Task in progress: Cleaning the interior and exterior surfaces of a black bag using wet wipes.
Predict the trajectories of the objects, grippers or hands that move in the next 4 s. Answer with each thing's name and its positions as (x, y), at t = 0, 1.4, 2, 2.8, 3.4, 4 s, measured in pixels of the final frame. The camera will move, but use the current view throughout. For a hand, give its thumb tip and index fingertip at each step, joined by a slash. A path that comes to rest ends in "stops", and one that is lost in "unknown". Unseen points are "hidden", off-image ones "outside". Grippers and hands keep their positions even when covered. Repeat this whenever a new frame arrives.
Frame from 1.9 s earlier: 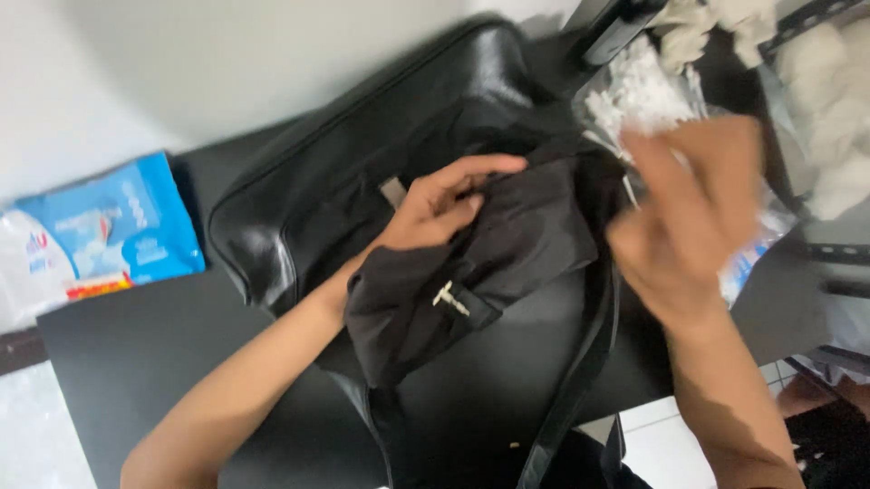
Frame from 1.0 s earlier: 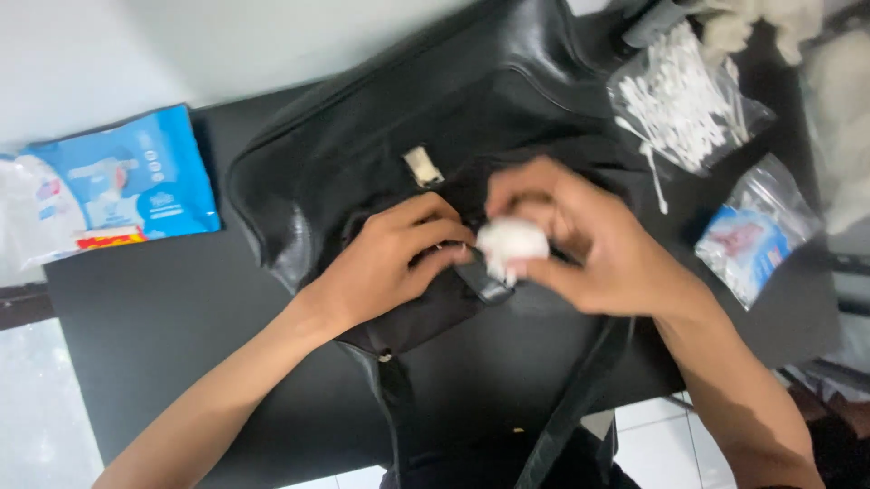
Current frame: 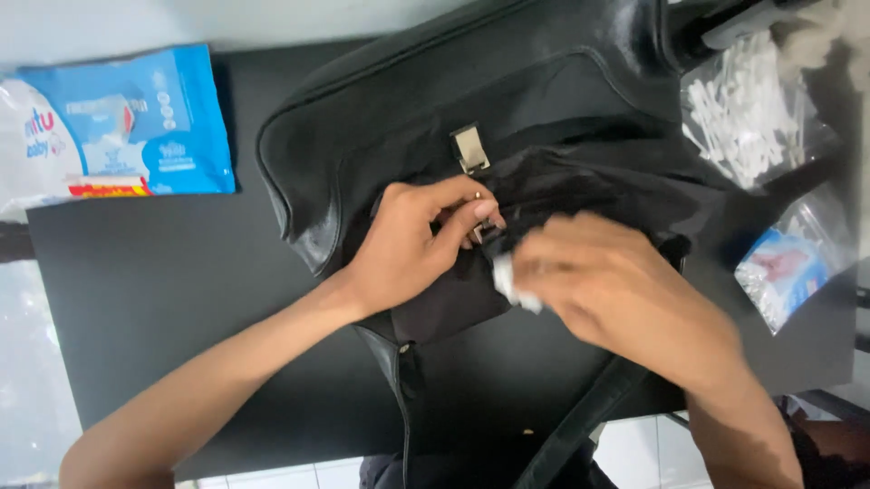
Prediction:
black handbag: (478, 163) (479, 157) (483, 161) (484, 152) (482, 147) (485, 142)
crumpled white wet wipe: (515, 281) (515, 302) (542, 242) (515, 280) (536, 276) (526, 211)
left hand: (487, 201)/(498, 223) (487, 203)/(498, 217) (489, 201)/(497, 218) (413, 131)/(435, 161) (429, 140)/(446, 168) (436, 140)/(450, 169)
right hand: (541, 279)/(527, 306) (514, 304)/(541, 318) (544, 242)/(561, 248) (517, 301)/(503, 287) (537, 281)/(544, 293) (545, 292)/(554, 222)

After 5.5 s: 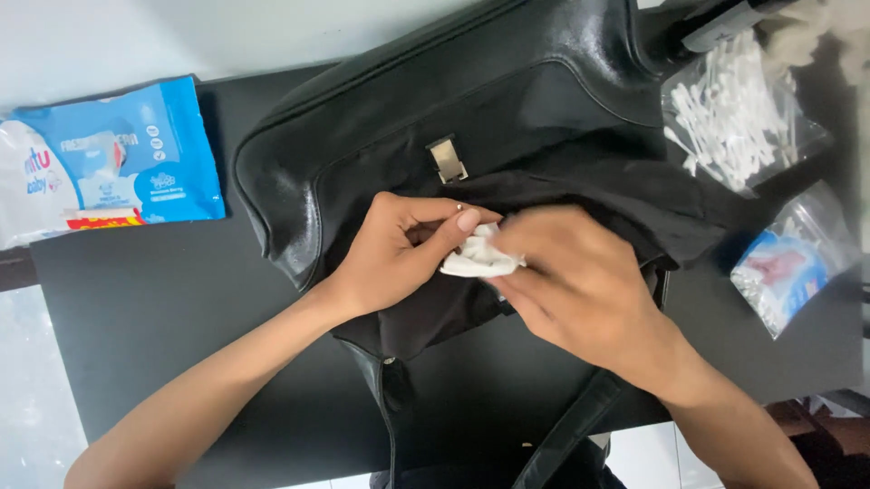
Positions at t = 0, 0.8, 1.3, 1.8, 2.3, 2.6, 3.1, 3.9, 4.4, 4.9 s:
crumpled white wet wipe: (480, 255) (505, 282) (496, 293) (512, 313) (504, 306) (494, 282) (545, 318) (564, 254) (498, 266) (494, 248)
left hand: (476, 216)/(502, 227) (478, 219)/(498, 226) (476, 221)/(499, 225) (453, 201)/(479, 226) (422, 169)/(448, 211) (474, 356)/(476, 138) (459, 239)/(476, 198) (507, 265)/(484, 272) (490, 228)/(430, 267) (482, 222)/(439, 266)
right hand: (487, 269)/(502, 265) (543, 293)/(498, 287) (523, 291)/(501, 303) (538, 309)/(523, 332) (509, 295)/(528, 323) (497, 284)/(495, 284) (543, 328)/(520, 304) (523, 285)/(506, 204) (516, 257)/(508, 275) (504, 250)/(509, 261)

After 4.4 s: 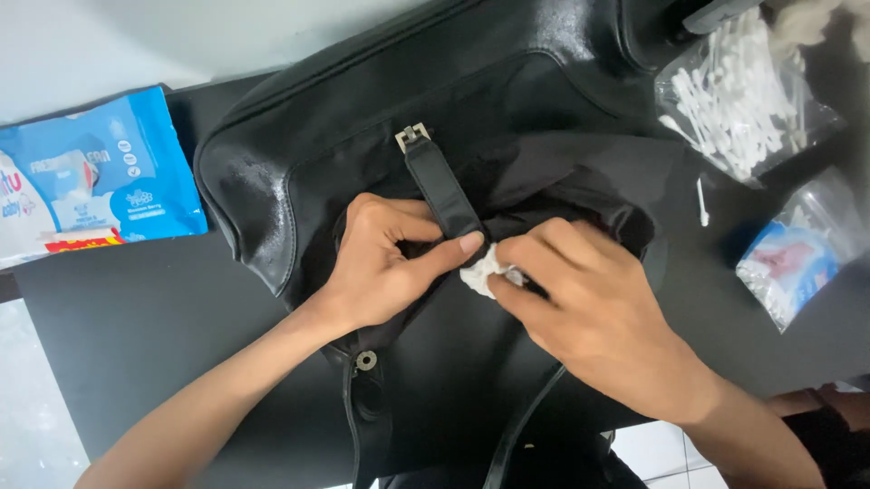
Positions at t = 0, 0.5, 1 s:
right hand: (507, 263)/(499, 283) (492, 260)/(498, 271) (507, 292)/(498, 304)

